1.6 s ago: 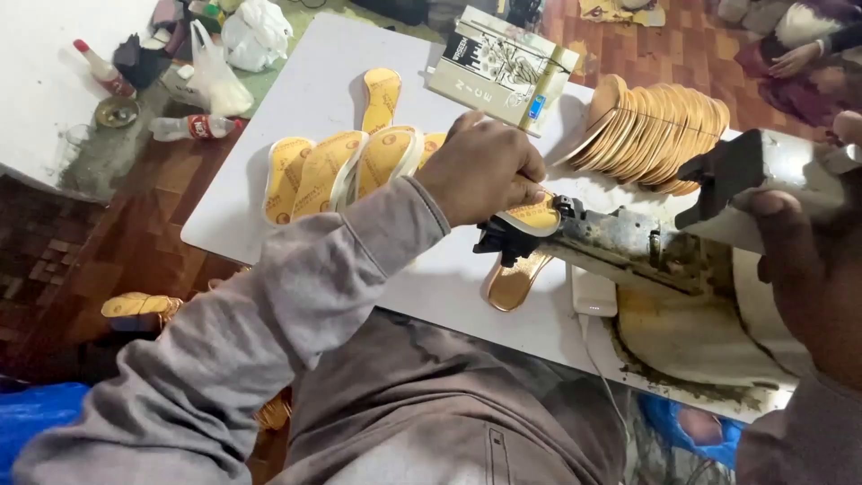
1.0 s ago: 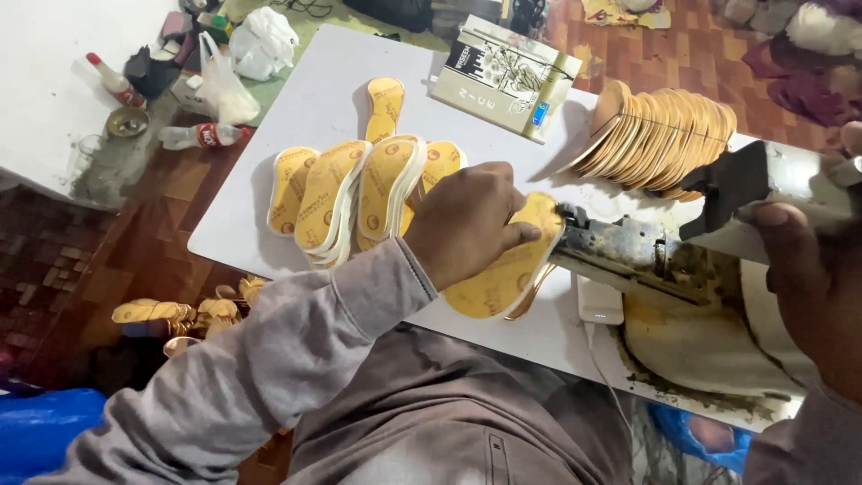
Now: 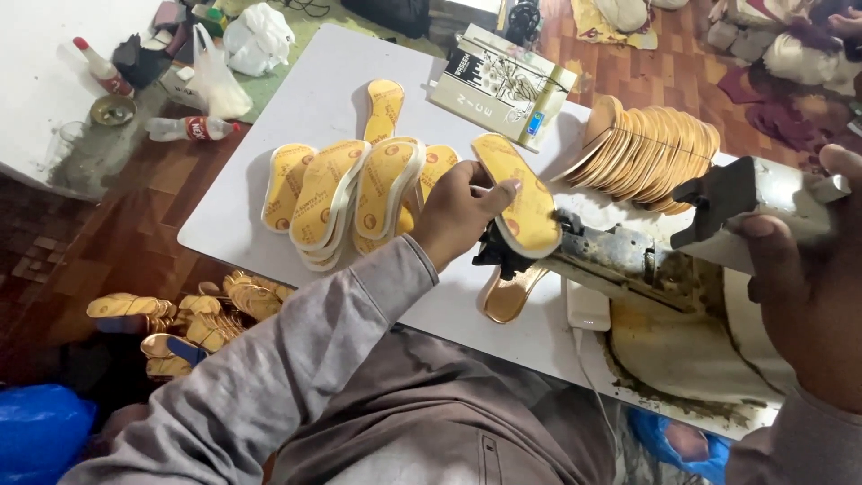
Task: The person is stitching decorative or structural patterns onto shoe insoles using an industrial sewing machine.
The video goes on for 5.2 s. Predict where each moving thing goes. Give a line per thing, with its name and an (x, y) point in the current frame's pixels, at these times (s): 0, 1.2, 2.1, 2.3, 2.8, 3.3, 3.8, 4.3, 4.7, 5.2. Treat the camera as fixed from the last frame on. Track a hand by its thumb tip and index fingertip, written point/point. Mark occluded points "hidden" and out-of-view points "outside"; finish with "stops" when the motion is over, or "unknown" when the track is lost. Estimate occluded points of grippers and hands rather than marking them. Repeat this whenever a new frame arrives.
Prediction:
yellow and tan insole: (517, 195) (512, 234) (452, 196) (439, 304) (500, 295) (547, 278) stops
large yellow and tan insole: (327, 191) (327, 191) (327, 191) (327, 191) (327, 191) (323, 187) (317, 172) (496, 305) (541, 332) (520, 316)
left hand: (517, 181)/(497, 184) (540, 216)/(508, 207) (458, 182)/(479, 180) (444, 263)/(472, 294) (324, 208)/(331, 194) (340, 188)/(306, 156) (354, 197)/(294, 135) (485, 301)/(489, 288) (526, 337)/(516, 331) (514, 337)/(495, 313)
right hand: (765, 214)/(812, 158) (756, 214)/(825, 157) (676, 355)/(656, 325) (487, 364)/(477, 371) (551, 324)/(552, 338) (546, 331)/(553, 342) (507, 351)/(508, 364) (537, 318)/(507, 306) (527, 346)/(512, 305) (537, 336)/(528, 335)

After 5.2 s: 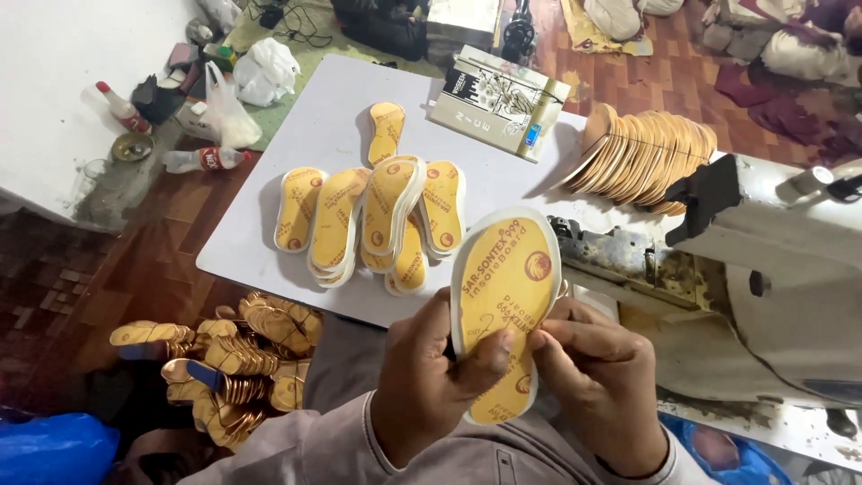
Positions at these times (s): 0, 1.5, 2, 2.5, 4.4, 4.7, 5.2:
large yellow and tan insole: (504, 310) (534, 206) (486, 192) (485, 205) (482, 202) (520, 213) (499, 252)
left hand: (505, 334)/(488, 313) (530, 208)/(519, 202) (505, 208)/(484, 207) (499, 222)/(409, 176) (509, 207)/(404, 192) (537, 209)/(529, 190) (536, 231)/(494, 220)
right hand: (532, 334)/(524, 334) (693, 199)/(819, 147) (704, 193)/(799, 162) unknown

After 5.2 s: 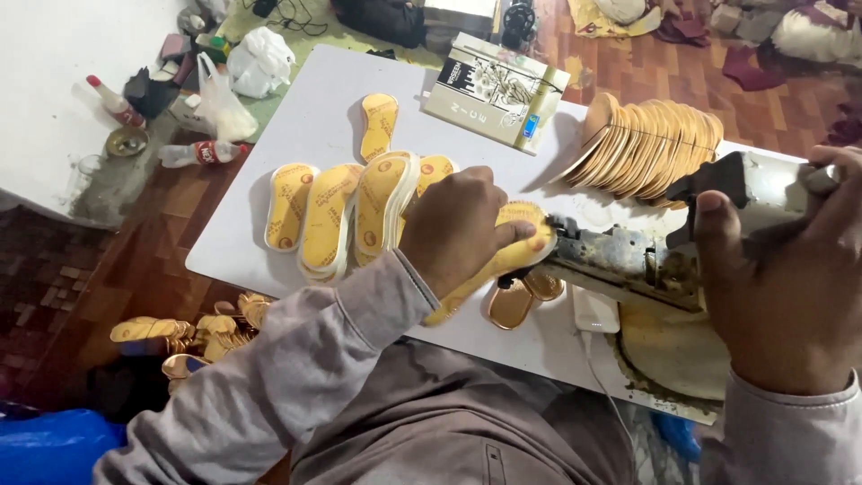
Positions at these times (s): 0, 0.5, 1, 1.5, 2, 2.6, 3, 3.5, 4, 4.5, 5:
large yellow and tan insole: (496, 256) (529, 235) (443, 278) (504, 302) (512, 292) stops
small yellow and tan insole: (382, 197) (382, 197) (382, 197) (382, 197) (385, 202) (451, 279) (493, 302) (509, 250) (539, 245) (536, 242) (533, 215)
left hand: (534, 232)/(490, 221) (527, 216)/(499, 198) (422, 218)/(513, 248) (361, 211)/(353, 200) (388, 214)/(357, 162) (443, 279)/(450, 252) (485, 305)/(478, 286) (505, 255)/(492, 215) (535, 234)/(525, 224) (536, 232)/(530, 220) (532, 203)/(512, 212)
right hand: (713, 190)/(811, 164) (712, 185)/(811, 160) (482, 346)/(480, 371) (547, 349)/(543, 356) (475, 367)/(486, 372) (479, 304)/(470, 294) (524, 312)/(487, 319) (566, 279)/(567, 244) (668, 221)/(809, 140) (694, 199)/(781, 109) (701, 189)/(770, 121)

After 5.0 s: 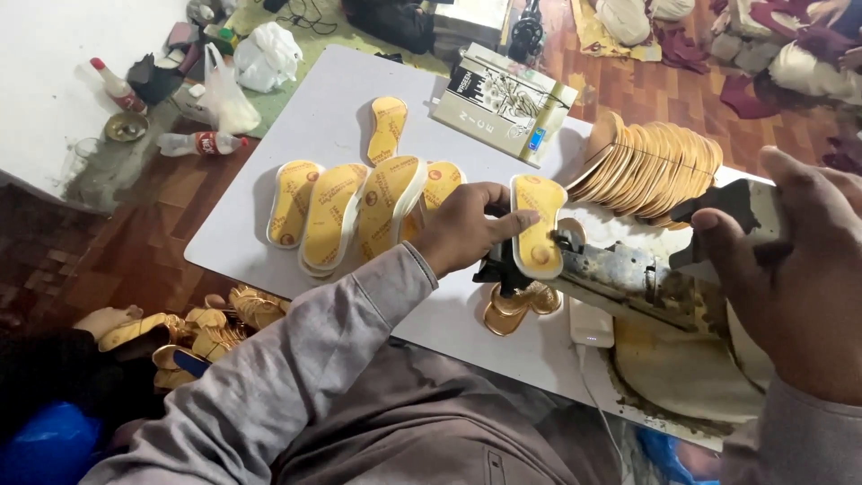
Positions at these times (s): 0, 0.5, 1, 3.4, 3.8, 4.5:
small yellow and tan insole: (537, 226) (501, 211) (504, 227) (507, 224) (529, 240) (539, 262)
left hand: (536, 215)/(515, 222) (513, 221)/(475, 232) (512, 235)/(443, 171) (523, 220)/(468, 146) (544, 232)/(540, 219) (544, 256)/(509, 236)
right hand: (704, 212)/(772, 151) (707, 213)/(771, 158) (704, 210)/(768, 164) (713, 206)/(761, 167) (710, 206)/(765, 170) (714, 205)/(758, 168)

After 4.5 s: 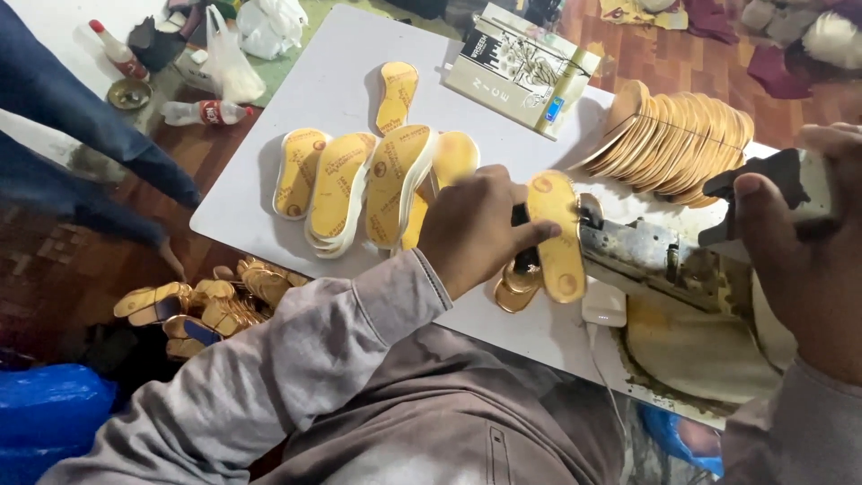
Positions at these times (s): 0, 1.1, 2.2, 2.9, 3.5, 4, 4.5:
small yellow and tan insole: (556, 236) (496, 357) (502, 335) (510, 323) (537, 314) (575, 334) (586, 318)
left hand: (561, 231)/(525, 209) (526, 319)/(536, 298) (524, 282)/(539, 269) (547, 292)/(558, 282) (568, 283)/(576, 276) (616, 307)/(615, 302) (605, 298)/(611, 261)
right hand: (752, 177)/(805, 136) (528, 334)/(564, 287) (546, 290)/(563, 280) (572, 290)/(557, 293) (581, 286)/(599, 289) (622, 311)/(619, 319) (597, 325)/(611, 322)

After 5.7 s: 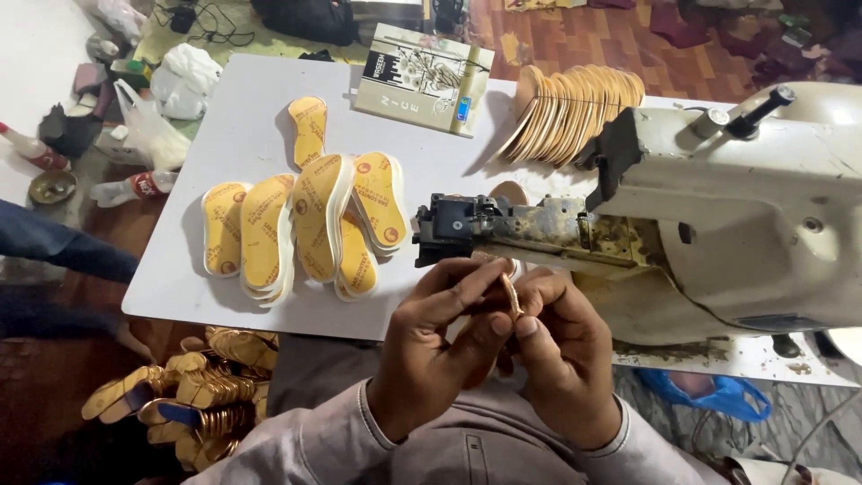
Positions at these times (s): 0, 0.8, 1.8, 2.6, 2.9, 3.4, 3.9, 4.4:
small yellow and tan insole: (506, 313) (476, 310) (478, 312) (482, 299) (474, 289) (474, 294) (481, 299) (485, 301)
left hand: (501, 320)/(504, 265) (463, 325)/(484, 274) (482, 280)/(487, 277) (476, 269)/(490, 272) (452, 260)/(479, 261) (463, 279)/(476, 268) (459, 282)/(479, 268) (465, 294)/(487, 274)
right hand: (526, 316)/(523, 320) (495, 312)/(493, 311) (512, 309)/(491, 313) (518, 299)/(504, 297) (511, 294)/(488, 275) (510, 295)/(488, 285) (510, 300)/(487, 288) (517, 305)/(491, 294)

